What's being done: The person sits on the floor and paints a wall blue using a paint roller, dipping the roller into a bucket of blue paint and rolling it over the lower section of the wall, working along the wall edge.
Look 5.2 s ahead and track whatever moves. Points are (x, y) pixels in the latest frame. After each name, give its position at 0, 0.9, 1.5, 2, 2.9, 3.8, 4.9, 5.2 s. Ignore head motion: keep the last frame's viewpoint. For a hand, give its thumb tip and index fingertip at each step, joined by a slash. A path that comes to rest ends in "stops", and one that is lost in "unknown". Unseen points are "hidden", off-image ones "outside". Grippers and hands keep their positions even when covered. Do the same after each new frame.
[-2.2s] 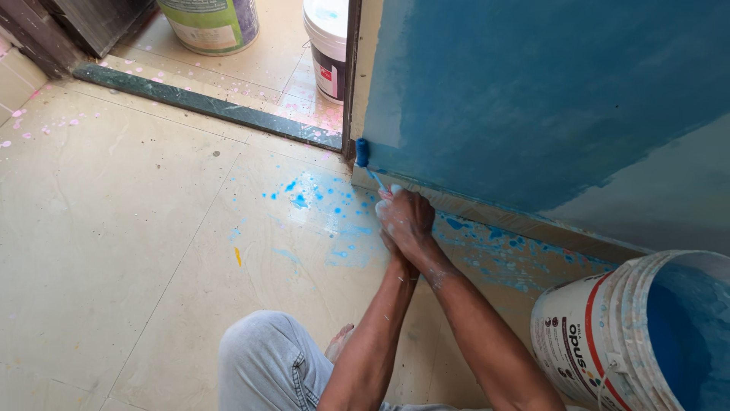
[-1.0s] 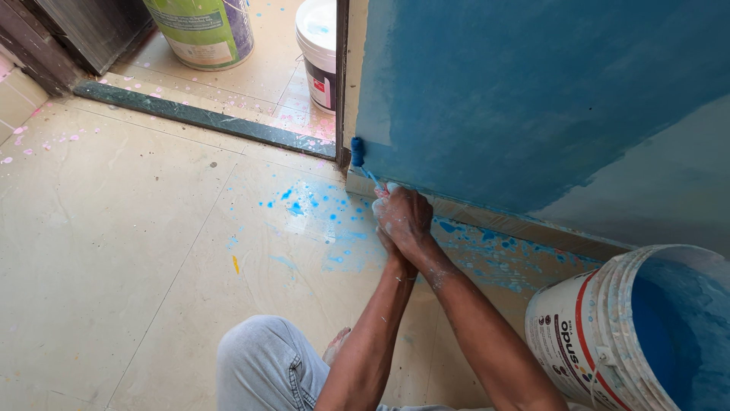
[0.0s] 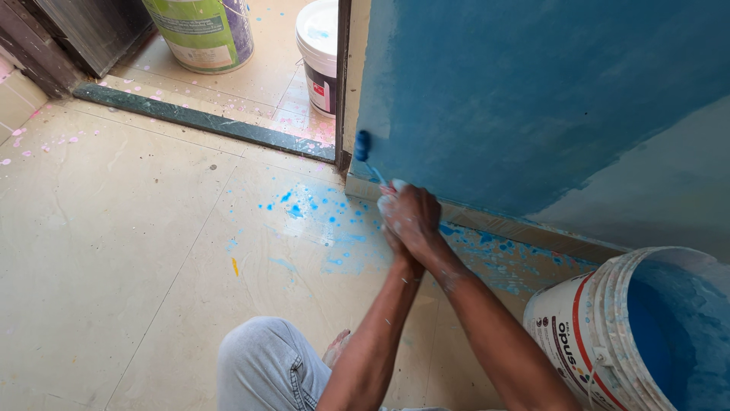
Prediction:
small blue paint roller with red handle: (373, 169) (402, 168) (403, 163) (406, 160) (377, 141) (386, 134) (366, 185) (356, 186)
left hand: (394, 209)/(408, 197) (422, 209)/(436, 200) (424, 200)/(436, 190) (426, 196)/(437, 186) (409, 182)/(423, 178) (415, 178)/(433, 174) (364, 225)/(370, 215) (347, 221)/(348, 211)
right hand: (387, 199)/(393, 194) (415, 197)/(421, 197) (418, 187)/(426, 192) (421, 186)/(426, 191) (399, 168)/(405, 176) (404, 159)/(410, 172) (362, 222)/(363, 218) (346, 218)/(348, 207)

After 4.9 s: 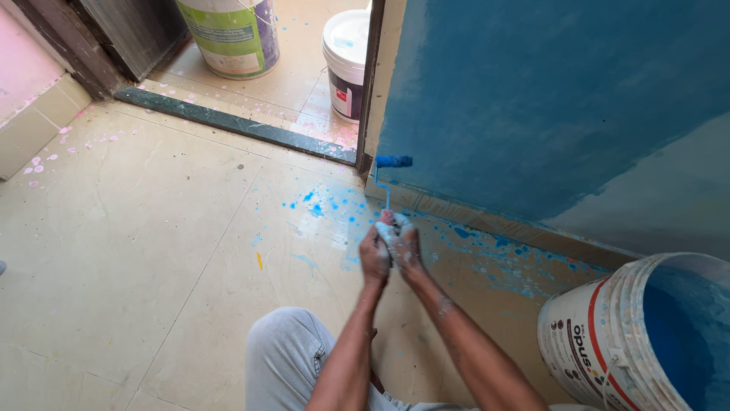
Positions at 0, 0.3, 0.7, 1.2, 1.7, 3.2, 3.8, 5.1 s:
small blue paint roller with red handle: (386, 187) (376, 188) (379, 181) (378, 177) (380, 184) (386, 134) (392, 117) (391, 124)
left hand: (383, 225)/(389, 216) (366, 221)/(367, 212) (363, 214)/(364, 204) (363, 213)/(366, 204) (367, 218)/(369, 210) (371, 178)/(373, 164) (376, 172)/(380, 167) (374, 171)/(378, 162)
right hand: (381, 222)/(381, 218) (365, 218)/(366, 208) (364, 209)/(366, 201) (365, 207)/(367, 201) (366, 211)/(367, 209) (370, 168)/(370, 166) (377, 163)/(377, 163) (374, 161)/(375, 156)

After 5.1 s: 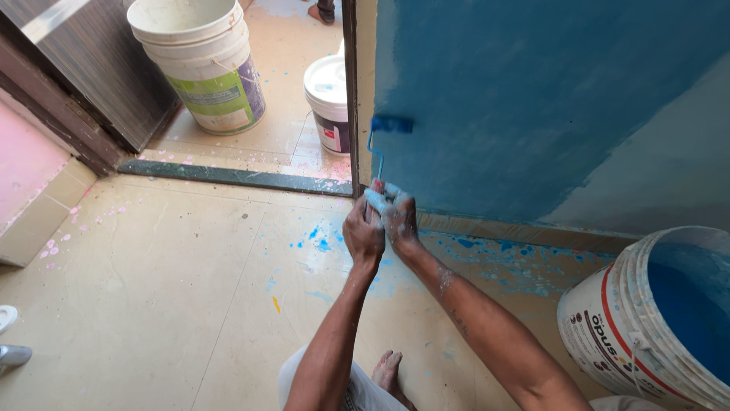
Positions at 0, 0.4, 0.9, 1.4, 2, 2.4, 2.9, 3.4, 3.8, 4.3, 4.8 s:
small blue paint roller with red handle: (380, 154) (381, 152) (380, 152) (369, 160) (360, 140) (362, 124) (358, 126) (358, 129) (363, 111) (379, 121) (379, 116)
left hand: (372, 200)/(374, 190) (374, 196)/(377, 189) (374, 197)/(376, 186) (364, 206)/(365, 195) (358, 191)/(357, 181) (359, 180)/(357, 170) (356, 178)/(353, 167) (358, 179)/(352, 167) (362, 169)/(354, 154) (372, 178)/(374, 169) (374, 171)/(380, 167)
right hand: (370, 190)/(370, 185) (371, 187)/(371, 190) (370, 187)/(369, 188) (362, 197)/(362, 199) (355, 181)/(354, 183) (355, 168)/(354, 168) (352, 167)/(351, 170) (350, 169)/(350, 170) (356, 156)/(354, 157) (369, 165)/(369, 170) (369, 158)/(370, 167)

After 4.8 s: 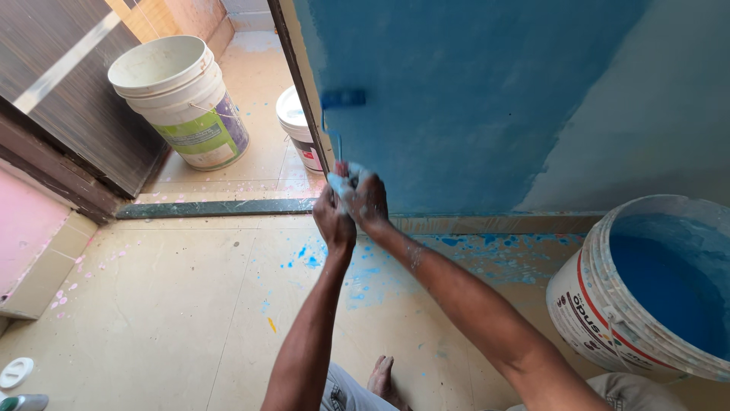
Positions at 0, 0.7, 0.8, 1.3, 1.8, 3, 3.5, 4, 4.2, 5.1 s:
small blue paint roller with red handle: (338, 134) (324, 114) (320, 98) (324, 113) (323, 98) (320, 78) (319, 73) (316, 50) (320, 62) (314, 34)
left hand: (341, 185)/(348, 181) (327, 170)/(338, 170) (321, 162)/(334, 162) (325, 175)/(336, 173) (323, 158)/(335, 162) (322, 149)/(335, 157) (321, 133)/(335, 139) (317, 120)/(334, 132) (319, 121)/(334, 128) (319, 110)/(333, 114)
right hand: (333, 174)/(337, 182) (322, 158)/(324, 166) (317, 148)/(320, 156) (322, 162)/(328, 174) (319, 146)/(322, 158) (317, 135)/(318, 144) (316, 119)/(317, 125) (314, 107)/(315, 114) (314, 105)/(318, 115) (311, 93)/(315, 100)

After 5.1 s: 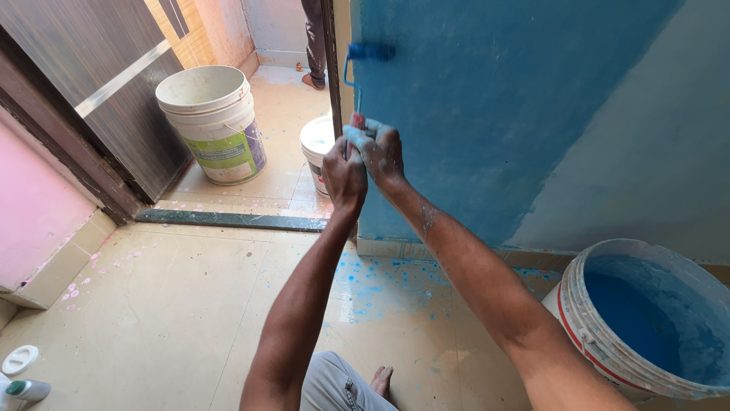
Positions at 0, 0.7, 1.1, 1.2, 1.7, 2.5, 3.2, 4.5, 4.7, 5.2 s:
small blue paint roller with red handle: (357, 87) (360, 91) (360, 77) (360, 73) (360, 46) (359, 33) (363, 17) (362, 43) (360, 17) (384, 57)
left hand: (352, 145)/(362, 149) (353, 139)/(361, 141) (354, 134)/(363, 136) (353, 129)/(361, 128) (352, 114)/(362, 118) (352, 104)/(361, 112) (357, 94)/(366, 96) (357, 104)/(367, 107) (358, 89)/(367, 98) (387, 130)/(361, 113)
right hand: (349, 131)/(350, 137) (350, 127)/(352, 139) (352, 121)/(351, 129) (351, 116)/(352, 124) (350, 100)/(351, 109) (351, 87)/(349, 92) (355, 76)/(356, 88) (354, 91)/(356, 100) (357, 72)/(360, 86) (365, 103)/(382, 100)

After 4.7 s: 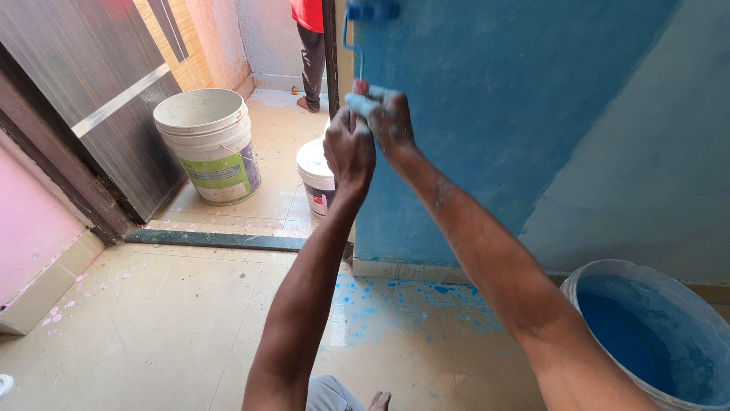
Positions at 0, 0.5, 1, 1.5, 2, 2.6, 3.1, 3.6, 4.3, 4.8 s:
small blue paint roller with red handle: (359, 50) (382, 87) (386, 72) (385, 33) (382, 34) (378, 22) (377, 66) (377, 52) outside (374, 167)
left hand: (357, 116)/(365, 124) (385, 155)/(359, 138) (367, 133)/(386, 131) (375, 107)/(380, 91) (374, 107)/(380, 93) (371, 93)/(372, 78) (372, 127)/(372, 111) (369, 119)/(374, 106) (367, 61)/(373, 47) (369, 218)/(368, 205)
right hand: (356, 100)/(358, 113) (364, 129)/(380, 127) (377, 102)/(369, 118) (375, 77)/(368, 89) (371, 73)/(369, 85) (365, 62)/(364, 76) (364, 99)/(362, 110) (364, 89)/(366, 103) (362, 28)/(364, 47) (364, 197)/(363, 201)

